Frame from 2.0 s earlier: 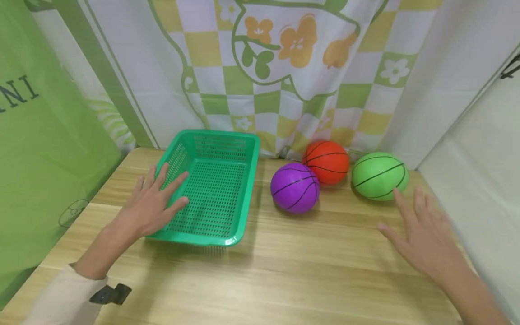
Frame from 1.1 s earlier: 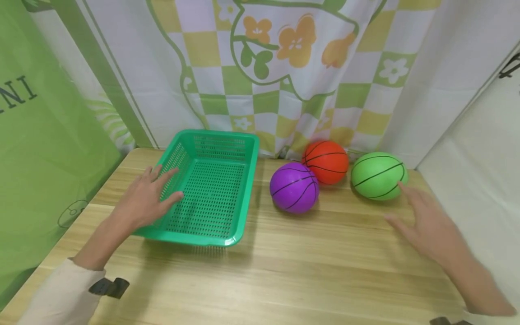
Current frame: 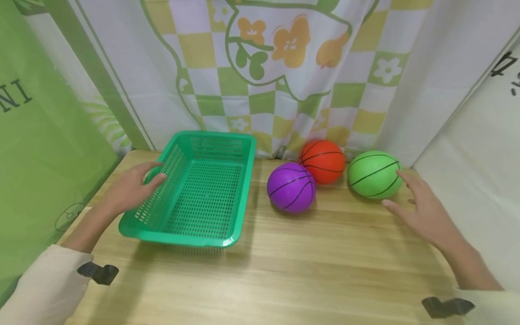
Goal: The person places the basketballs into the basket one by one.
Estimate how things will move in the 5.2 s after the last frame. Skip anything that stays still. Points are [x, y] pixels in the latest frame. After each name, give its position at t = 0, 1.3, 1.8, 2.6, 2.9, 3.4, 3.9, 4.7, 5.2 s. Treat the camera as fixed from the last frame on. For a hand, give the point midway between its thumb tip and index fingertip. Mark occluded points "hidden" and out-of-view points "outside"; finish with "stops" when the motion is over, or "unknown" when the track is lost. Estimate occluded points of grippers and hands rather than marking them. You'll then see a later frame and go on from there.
green basketball: [375, 174] [375, 174] [375, 174] [375, 174] [375, 174] [372, 174] [370, 174] [376, 184] [374, 190]
left hand: [169, 169] [161, 161] [161, 167] stops
right hand: [393, 185] [405, 184] [404, 182] [403, 171] [397, 171] [388, 168] [384, 169] [393, 176] [391, 180]

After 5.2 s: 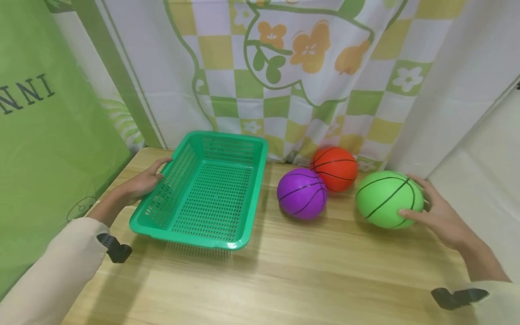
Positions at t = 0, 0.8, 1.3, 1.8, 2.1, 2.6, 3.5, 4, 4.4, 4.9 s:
green basketball: [389, 200] [378, 191] [364, 189] [343, 191] [324, 188] [295, 188] [245, 193] [223, 198] [214, 201] [213, 206]
right hand: [406, 190] [397, 185] [383, 184] [361, 185] [341, 181] [310, 181] [259, 185] [233, 193] [222, 198] [218, 208]

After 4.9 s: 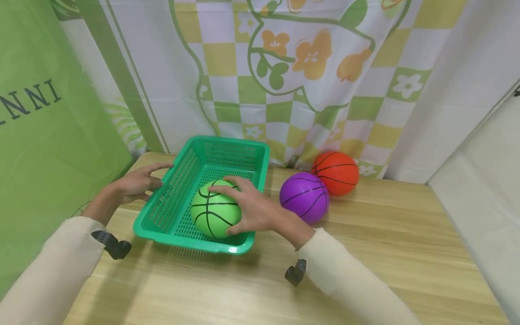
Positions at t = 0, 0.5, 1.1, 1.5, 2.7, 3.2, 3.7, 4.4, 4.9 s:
green basketball: [218, 209] [217, 215] [217, 216] [219, 215] [236, 181] stops
right hand: [223, 211] [221, 218] [222, 220] [222, 218] [255, 205] [276, 195] [296, 188] [330, 185] [356, 182]

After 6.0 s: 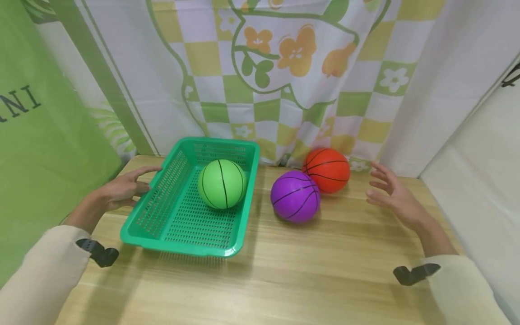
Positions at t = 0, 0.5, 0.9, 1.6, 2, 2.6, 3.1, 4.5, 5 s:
red-orange basketball: [327, 171] [327, 171] [327, 171] [327, 171] [327, 170] [327, 170] [333, 170] [350, 168] [337, 166]
right hand: [371, 176] [362, 175] [357, 173] [343, 164] [339, 161] [338, 161] [344, 161] [363, 157] [352, 155]

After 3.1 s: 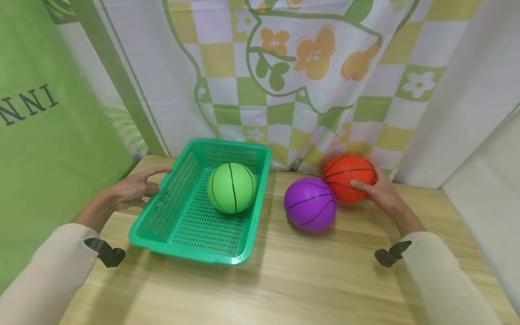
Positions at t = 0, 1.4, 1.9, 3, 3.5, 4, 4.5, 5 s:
red-orange basketball: [349, 178] [369, 175] [357, 173] [294, 187] [255, 201] [227, 214] [217, 218] [216, 218]
right hand: [360, 168] [382, 165] [371, 162] [305, 176] [266, 189] [238, 201] [221, 213] [219, 223]

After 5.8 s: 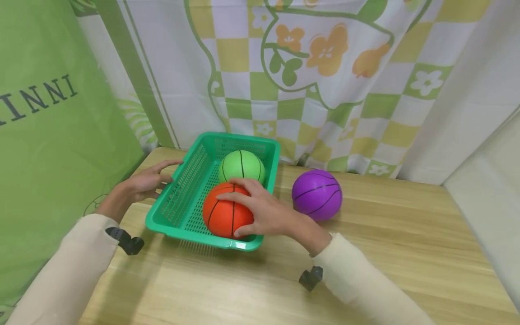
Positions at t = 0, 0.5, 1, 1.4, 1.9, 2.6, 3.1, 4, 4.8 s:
right hand: [231, 214] [236, 212] [249, 206] [275, 200] [296, 194] [324, 190] [342, 190] [355, 190] [343, 184]

